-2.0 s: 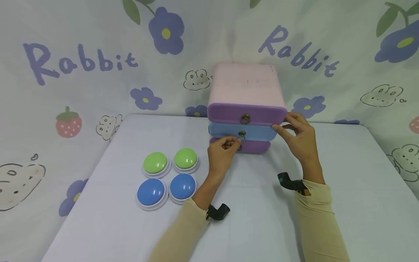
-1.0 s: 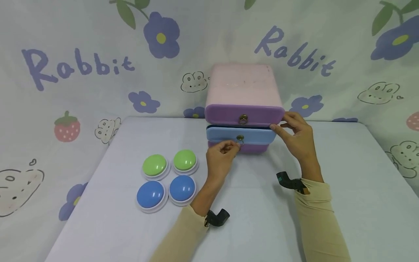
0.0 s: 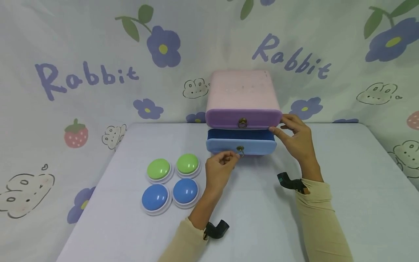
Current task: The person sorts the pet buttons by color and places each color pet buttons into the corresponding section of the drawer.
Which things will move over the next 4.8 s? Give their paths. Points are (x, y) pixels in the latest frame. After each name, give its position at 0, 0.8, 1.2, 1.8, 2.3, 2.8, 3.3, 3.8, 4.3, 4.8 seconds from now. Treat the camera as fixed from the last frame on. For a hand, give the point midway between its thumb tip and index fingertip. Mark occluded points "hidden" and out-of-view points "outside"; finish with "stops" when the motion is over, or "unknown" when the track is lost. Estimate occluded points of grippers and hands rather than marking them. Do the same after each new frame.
light blue drawer: (241, 143) (242, 147) (242, 149) (243, 152) (242, 153) (244, 156) stops
left hand: (231, 157) (232, 164) (232, 169) (233, 173) (233, 175) (234, 179) (233, 180) (175, 187) (143, 201) (138, 200)

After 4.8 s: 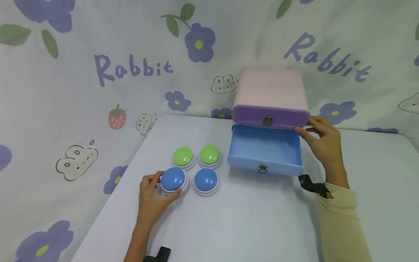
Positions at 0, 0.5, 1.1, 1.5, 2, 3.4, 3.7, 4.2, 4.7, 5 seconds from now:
blue pet button: (174, 180) (195, 158) (231, 140) (244, 140) (250, 149) stops
blue pet button: (206, 181) (206, 181) (206, 181) (206, 181) (206, 181) (206, 180) (204, 179) (203, 166) (221, 155) (237, 151)
left hand: (165, 183) (184, 159) (220, 143) (234, 141) (229, 142) (198, 181) (197, 181) (193, 168) (209, 157) (227, 151)

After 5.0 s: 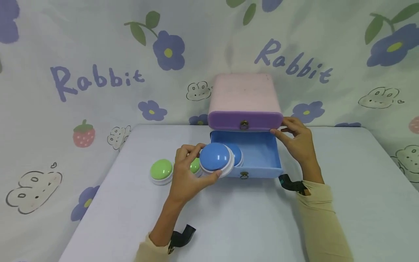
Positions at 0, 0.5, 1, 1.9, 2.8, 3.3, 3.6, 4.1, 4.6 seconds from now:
blue pet button: (216, 159) (247, 147) (261, 147) (262, 153) (258, 152) stops
left hand: (206, 160) (236, 152) (250, 148) (252, 160) (250, 162) (239, 180) (235, 182) (236, 175) (234, 165)

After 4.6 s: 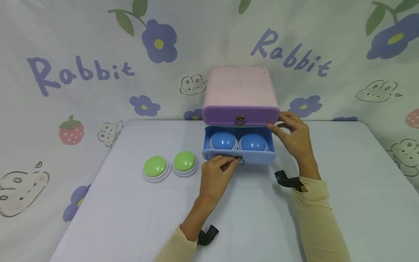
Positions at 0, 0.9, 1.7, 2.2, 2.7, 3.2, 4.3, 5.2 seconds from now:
light blue drawer: (239, 150) (239, 137) (238, 133) stops
purple drawer: hidden (239, 148) (239, 148) (237, 147) (237, 147) (237, 147) (238, 160) (238, 167)
left hand: (230, 163) (231, 144) (230, 139) (227, 149) (228, 151) (227, 153) (228, 175) (228, 188)

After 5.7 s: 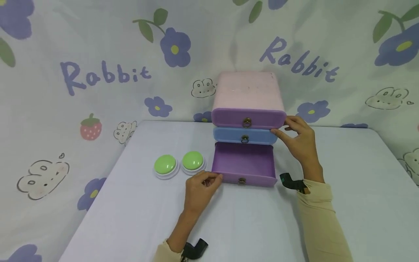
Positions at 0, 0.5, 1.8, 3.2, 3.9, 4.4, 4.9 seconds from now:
green pet button: (166, 166) (166, 165) (183, 158) (229, 161) stops
left hand: (213, 178) (158, 167) (174, 162) (212, 153) (182, 161) (184, 163) (186, 163)

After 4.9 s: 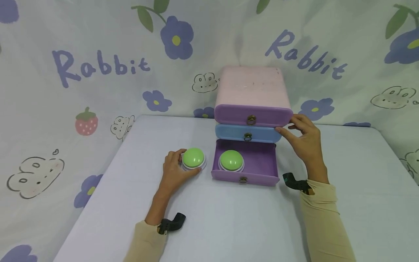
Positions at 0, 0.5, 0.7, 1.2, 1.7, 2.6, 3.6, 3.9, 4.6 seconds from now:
green pet button: (194, 159) (198, 153) (210, 152) (240, 154) (261, 154) (261, 162) stops
left hand: (186, 161) (189, 156) (200, 154) (231, 156) (252, 155) (247, 169) (235, 182) (236, 180) (236, 175)

